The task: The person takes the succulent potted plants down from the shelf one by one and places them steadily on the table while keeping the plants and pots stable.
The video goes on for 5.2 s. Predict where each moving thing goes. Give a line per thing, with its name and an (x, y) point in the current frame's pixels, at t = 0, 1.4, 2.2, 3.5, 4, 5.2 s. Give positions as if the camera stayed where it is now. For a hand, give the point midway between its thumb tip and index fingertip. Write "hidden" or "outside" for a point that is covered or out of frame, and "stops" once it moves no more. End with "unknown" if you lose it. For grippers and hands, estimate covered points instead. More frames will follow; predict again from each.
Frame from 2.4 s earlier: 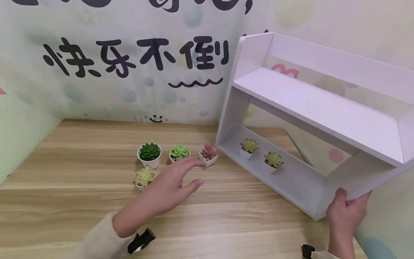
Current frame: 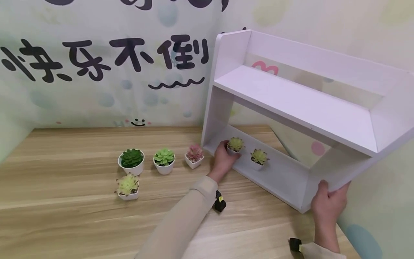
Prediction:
yellow-green succulent in white pot: (235, 146) (230, 157) (200, 170) (169, 184) stops
left hand: (234, 148) (229, 157) (198, 171) (170, 182) (173, 171) (238, 164)

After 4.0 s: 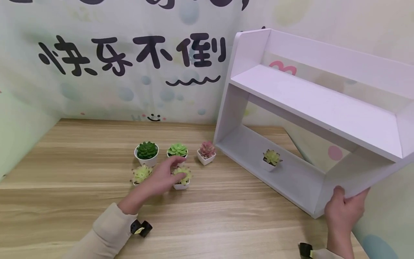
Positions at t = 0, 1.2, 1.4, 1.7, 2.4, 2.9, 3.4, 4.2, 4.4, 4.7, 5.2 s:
yellow-green succulent in white pot: (271, 160) (271, 160) (271, 160) (271, 160) (271, 160) (271, 159) (268, 160) (261, 164) (253, 164) (242, 165) (229, 170)
left hand: (186, 166) (251, 163) (259, 163) (264, 164) (265, 156) (272, 160) (268, 159) (261, 162) (254, 163) (243, 164) (230, 168)

